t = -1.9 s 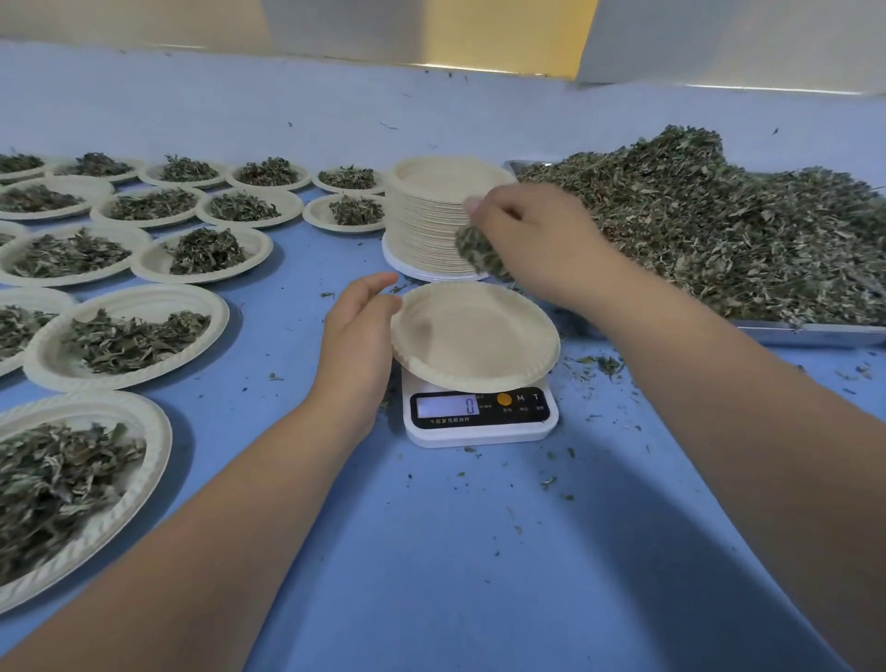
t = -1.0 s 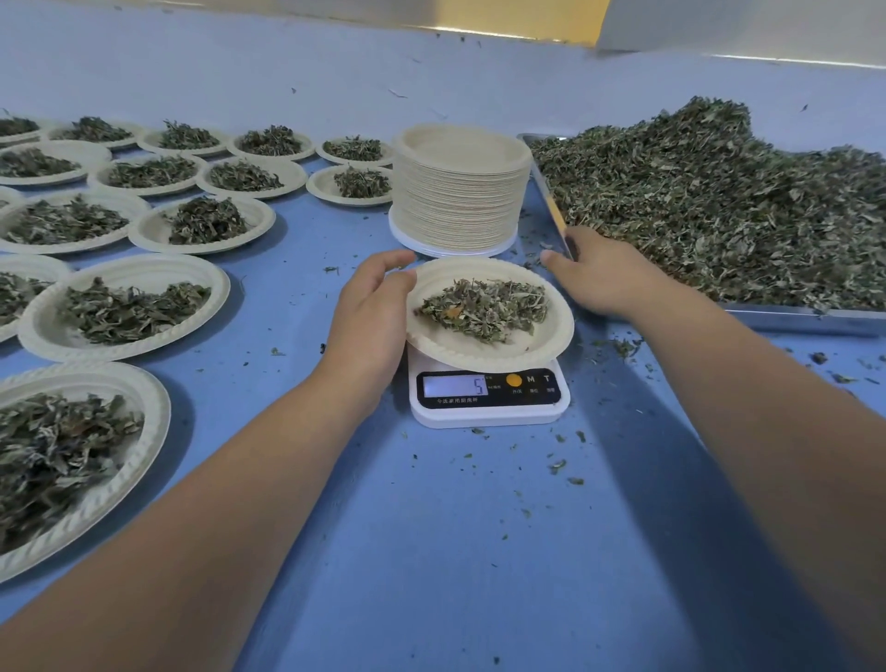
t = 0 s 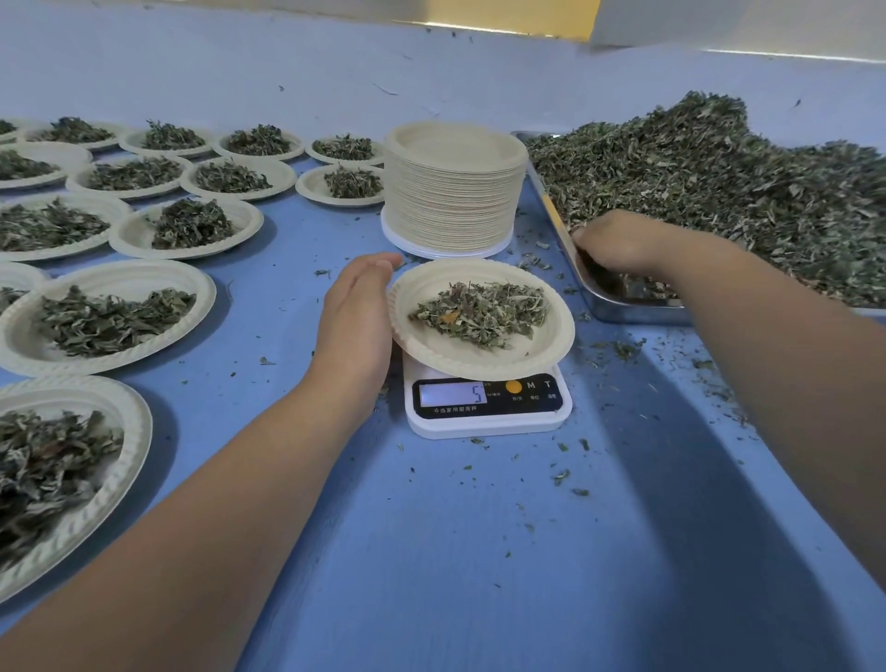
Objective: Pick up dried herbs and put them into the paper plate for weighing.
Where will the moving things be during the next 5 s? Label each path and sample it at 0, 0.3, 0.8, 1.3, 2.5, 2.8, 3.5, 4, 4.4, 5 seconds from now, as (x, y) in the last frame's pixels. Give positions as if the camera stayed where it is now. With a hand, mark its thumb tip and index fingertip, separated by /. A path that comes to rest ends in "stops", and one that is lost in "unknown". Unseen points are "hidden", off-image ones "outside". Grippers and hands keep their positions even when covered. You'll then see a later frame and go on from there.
paper plate: (480, 319) (480, 319) (480, 319) (480, 319) (480, 319) (480, 319) (480, 319) (460, 317) (458, 212) (437, 52)
handful of dried herbs: (480, 313) (480, 313) (480, 313) (480, 313) (480, 313) (480, 313) (480, 313) (454, 306) (450, 199) (420, 41)
pinch of dried herbs: hidden (597, 252) (603, 251) (621, 191) (444, 282) (444, 282) (444, 282) hidden hidden hidden
left hand: (386, 267)/(413, 258) (382, 265)/(414, 257) (385, 269)/(416, 260) (390, 267)/(419, 260) (408, 272)/(429, 250) (402, 274)/(421, 244) (412, 267)/(395, 245) (354, 294)/(377, 257) (326, 205)/(361, 154) (306, 84)/(345, 36)
right hand: (577, 234)/(593, 265) (600, 274)/(572, 254) (600, 255)/(596, 249) (594, 200)/(597, 179) (572, 258)/(586, 270) (573, 259)/(591, 262) (554, 311)/(542, 297) (515, 374)/(513, 321) (518, 284)/(505, 227) (467, 132)/(498, 121)

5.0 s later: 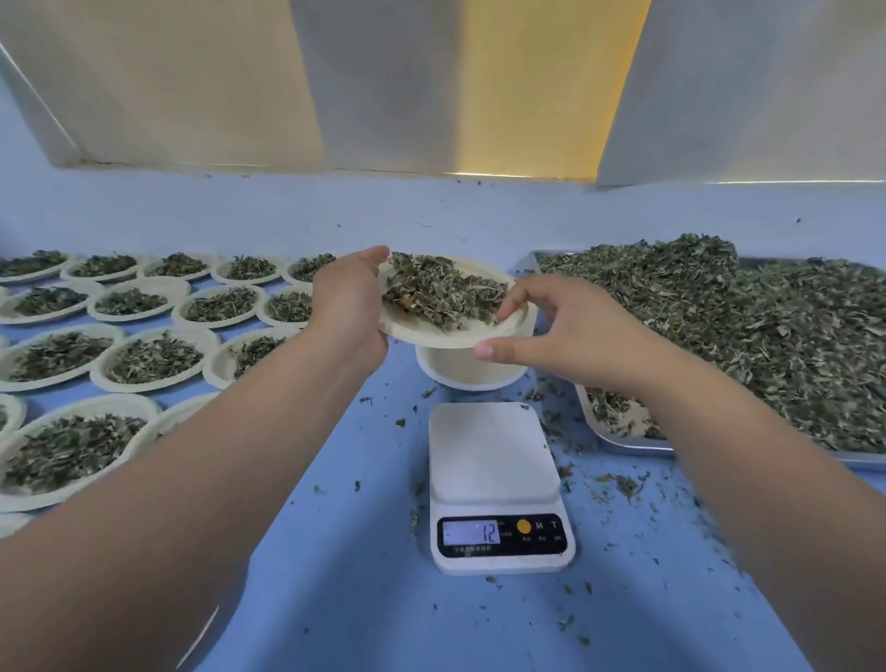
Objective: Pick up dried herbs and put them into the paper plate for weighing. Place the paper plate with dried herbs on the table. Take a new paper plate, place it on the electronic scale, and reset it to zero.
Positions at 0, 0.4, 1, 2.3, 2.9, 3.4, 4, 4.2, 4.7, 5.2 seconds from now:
paper plate: (454, 301) (460, 231) (488, 227) (464, 271) (465, 265) (459, 263) (459, 263) (459, 263) (459, 263) hidden
paper plate: (477, 300) (477, 300) (477, 300) (481, 301) (483, 302) (480, 295) (476, 281) (484, 279) (491, 413) (487, 456)
handful of dried herbs: (443, 294) (460, 227) (487, 224) (463, 269) (464, 264) (458, 261) (458, 261) (458, 261) (458, 261) hidden
left hand: (362, 285)/(392, 250) (391, 221)/(400, 225) (441, 270)/(447, 260) (434, 281)/(433, 277) (438, 278)/(448, 272) (452, 265)/(458, 258) (443, 246)/(437, 244) (444, 245)/(439, 246) (435, 357)/(445, 360) (415, 408)/(423, 427)
right hand: (476, 347)/(501, 324) (479, 257)/(507, 249) (488, 247)/(514, 244) (491, 290)/(490, 288) (500, 291)/(495, 288) (495, 263)/(495, 265) (510, 253)/(517, 272) (520, 244)/(517, 256) (533, 373)/(527, 383) (561, 374)/(572, 398)

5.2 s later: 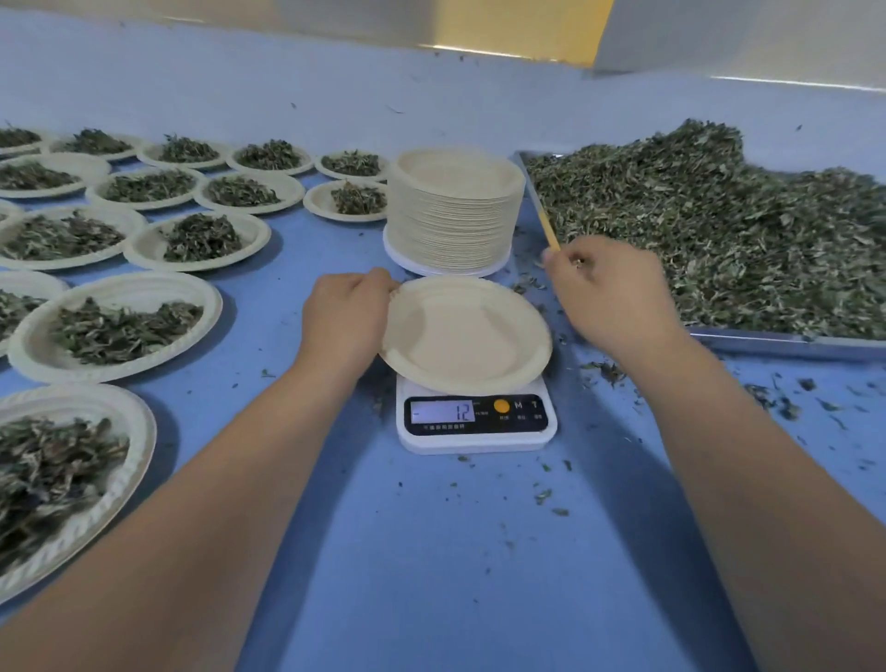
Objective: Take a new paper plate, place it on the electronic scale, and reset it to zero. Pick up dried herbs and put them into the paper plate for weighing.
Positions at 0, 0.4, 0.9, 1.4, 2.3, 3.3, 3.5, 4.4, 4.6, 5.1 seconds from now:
handful of dried herbs: hidden hidden hidden hidden (591, 282) (529, 193) (449, 297) (464, 332) stops
left hand: (381, 280)/(392, 307) (388, 260)/(407, 253) (364, 259)/(397, 261) (365, 263)/(400, 268) (362, 261)/(398, 263) (391, 259)/(404, 250) (392, 261)/(409, 255) (397, 266)/(412, 255) (393, 263)/(408, 255) (390, 264)/(407, 255)
right hand: (552, 247)/(562, 278) (554, 230)/(560, 245) (596, 237)/(582, 271) (583, 301)/(590, 279) (580, 245)/(604, 283) (520, 145)/(519, 174) (416, 265)/(427, 267) (575, 277)/(603, 319) (577, 278)/(602, 309) (584, 273)/(605, 310)

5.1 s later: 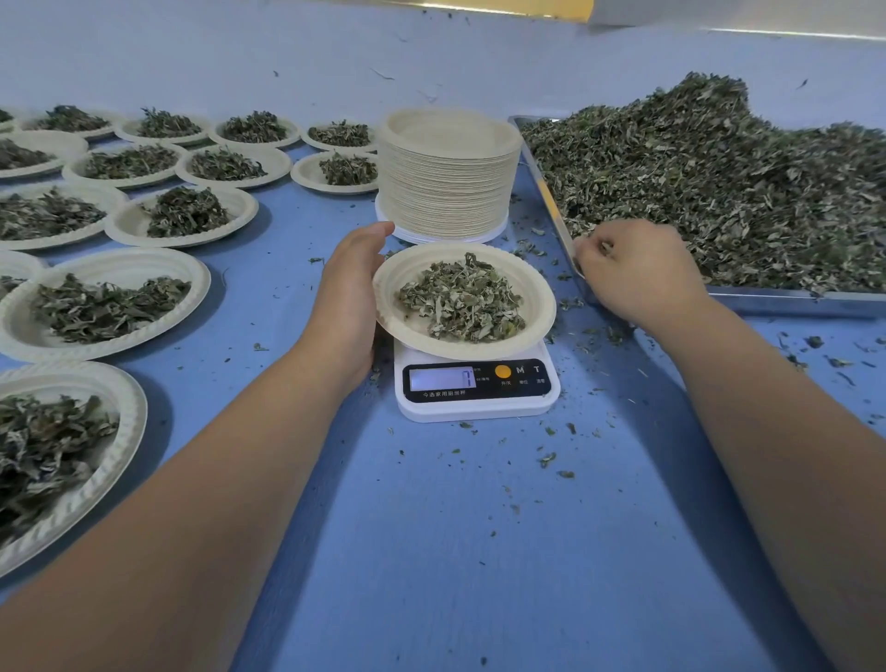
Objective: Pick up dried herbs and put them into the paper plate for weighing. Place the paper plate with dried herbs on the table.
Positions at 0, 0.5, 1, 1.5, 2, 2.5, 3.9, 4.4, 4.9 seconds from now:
paper plate: (464, 301) (464, 301) (464, 301) (464, 301) (468, 300) (448, 276) (260, 120) (273, 121) (256, 80)
handful of dried herbs: (461, 298) (461, 298) (461, 298) (461, 298) (462, 300) (440, 273) (259, 121) (271, 120) (256, 77)
left hand: (382, 229)/(400, 221) (387, 232)/(405, 222) (388, 230)/(404, 225) (392, 231)/(405, 225) (392, 235)/(409, 227) (349, 210)/(394, 221) unknown
right hand: (584, 234)/(607, 273) (522, 149)/(545, 201) (542, 143)/(558, 189) (579, 204)/(586, 214) (545, 267)/(539, 280) (516, 337)/(504, 291) (259, 150)/(293, 150) (273, 132)/(304, 131) (388, 178)/(374, 182)

